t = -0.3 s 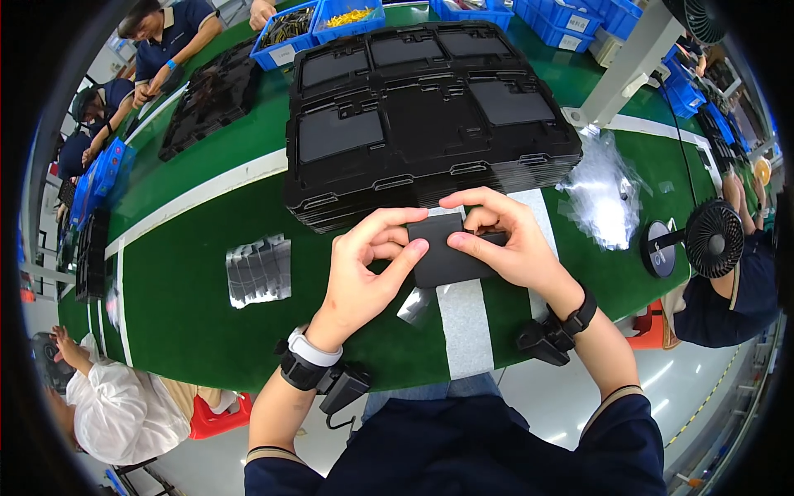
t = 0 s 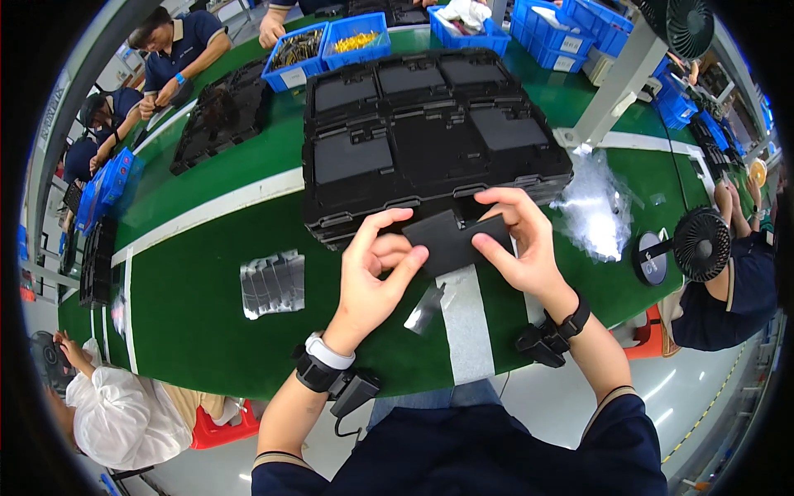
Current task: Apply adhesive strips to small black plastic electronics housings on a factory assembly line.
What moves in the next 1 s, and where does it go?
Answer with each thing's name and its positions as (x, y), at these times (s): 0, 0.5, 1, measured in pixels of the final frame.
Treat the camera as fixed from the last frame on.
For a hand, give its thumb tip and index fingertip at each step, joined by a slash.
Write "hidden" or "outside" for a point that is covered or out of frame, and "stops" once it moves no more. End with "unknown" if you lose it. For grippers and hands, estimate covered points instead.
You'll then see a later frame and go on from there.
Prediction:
flat black plastic housing: (452, 243) (434, 141) (431, 144)
small clear film with black adhesive strips: (426, 309) (431, 303) (428, 274)
left hand: (420, 252)/(412, 219) (432, 296)/(440, 275) (434, 269)/(432, 261)
right hand: (475, 233)/(476, 191) (453, 159)/(457, 147) (451, 168)/(450, 149)

